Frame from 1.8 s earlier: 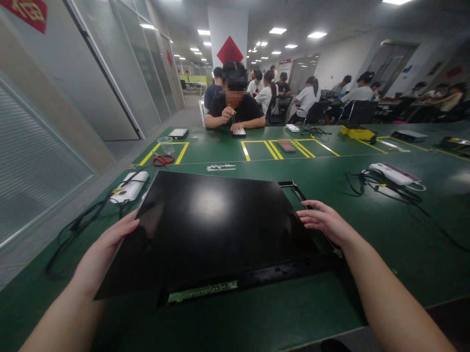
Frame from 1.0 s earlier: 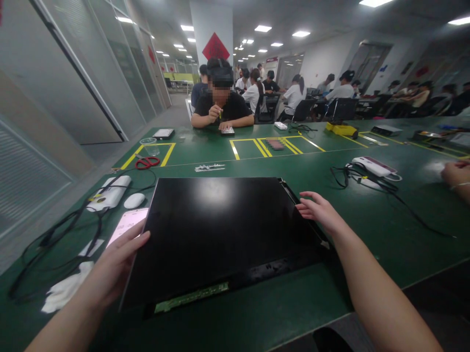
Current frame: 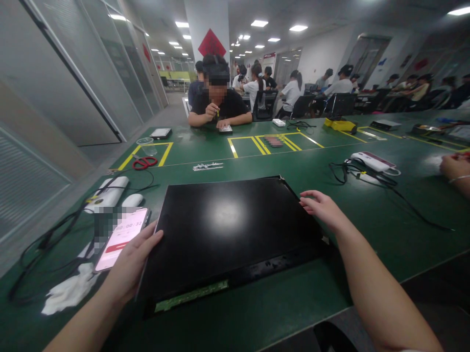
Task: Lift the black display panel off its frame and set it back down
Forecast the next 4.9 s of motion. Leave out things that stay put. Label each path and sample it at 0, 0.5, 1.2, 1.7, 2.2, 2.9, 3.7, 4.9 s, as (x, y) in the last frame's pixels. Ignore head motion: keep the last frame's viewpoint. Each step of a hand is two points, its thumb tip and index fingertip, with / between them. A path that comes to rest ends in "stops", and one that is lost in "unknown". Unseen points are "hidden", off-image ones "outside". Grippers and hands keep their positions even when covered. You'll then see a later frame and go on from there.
black display panel: (229, 231) (231, 232) (232, 230) (232, 230) (232, 230) (233, 226) (247, 227) (238, 222)
left hand: (173, 232)/(169, 216) (174, 232)/(172, 219) (177, 233)/(176, 217) (177, 232)/(178, 219) (178, 230)/(179, 218) (163, 230)/(166, 218) (183, 248)/(183, 229) (167, 229)/(164, 219)
right hand: (300, 199)/(298, 197) (294, 205)/(294, 203) (286, 214)/(288, 209) (286, 213)/(289, 209) (286, 214)/(289, 210) (293, 206)/(294, 206) (296, 205)/(299, 205) (304, 205)/(301, 202)

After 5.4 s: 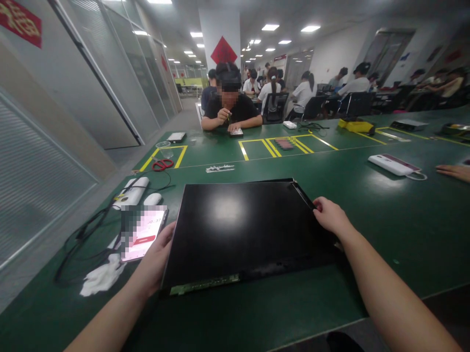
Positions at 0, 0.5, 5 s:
black display panel: (244, 227) (244, 226) (220, 228)
left hand: (190, 235)/(187, 220) (179, 243)/(187, 216) (135, 239)/(128, 234)
right hand: (316, 209)/(312, 205) (312, 203)/(310, 197) (299, 212)/(293, 209)

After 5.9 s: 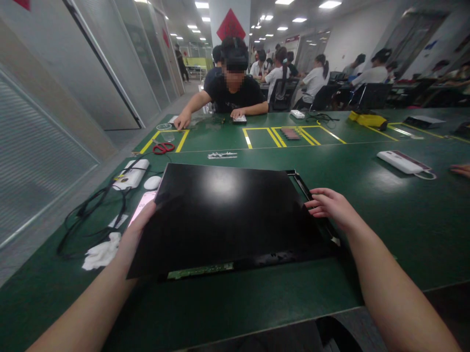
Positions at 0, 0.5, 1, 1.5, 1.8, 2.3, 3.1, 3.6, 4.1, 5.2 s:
black display panel: (229, 213) (242, 215) (242, 215) (240, 213) (244, 212) (247, 213) (248, 217) stops

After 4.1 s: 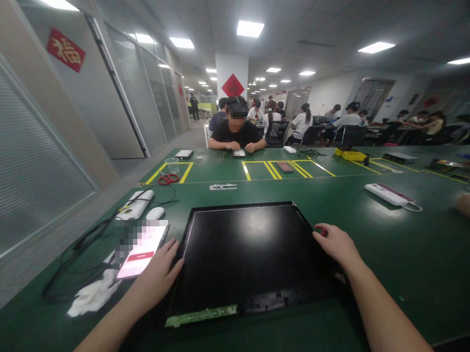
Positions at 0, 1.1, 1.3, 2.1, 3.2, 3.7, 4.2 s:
left hand: (181, 255)/(178, 242) (181, 261)/(181, 244) (180, 259)/(183, 248) (178, 256)/(185, 240) (189, 253)/(190, 237) (194, 261)/(189, 238) (187, 259)/(181, 230)

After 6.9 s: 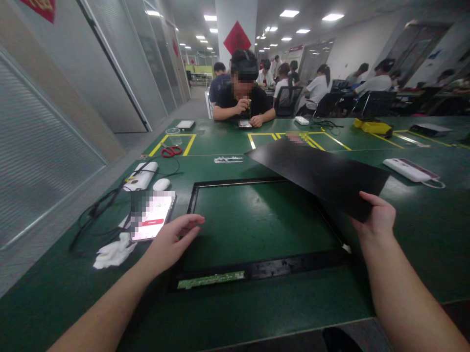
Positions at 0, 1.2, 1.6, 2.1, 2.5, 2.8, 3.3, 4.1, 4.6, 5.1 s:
black display panel: hidden (233, 214) (243, 216) (248, 218) stops

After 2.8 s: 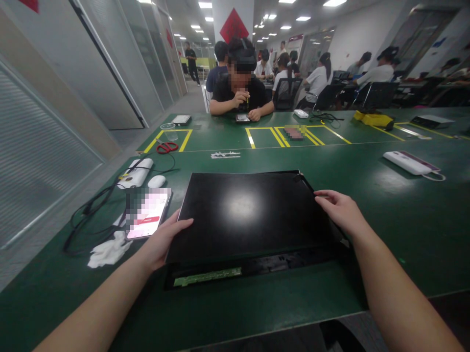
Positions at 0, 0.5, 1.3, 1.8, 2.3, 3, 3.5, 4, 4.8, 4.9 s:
left hand: (197, 220)/(196, 204) (199, 222)/(196, 205) (197, 220)/(194, 201) (198, 221)/(195, 202) (189, 216)/(187, 201) (194, 225)/(192, 211) (203, 268)/(220, 245) (190, 225)/(191, 207) (184, 218)/(186, 199) (182, 212)/(180, 196)

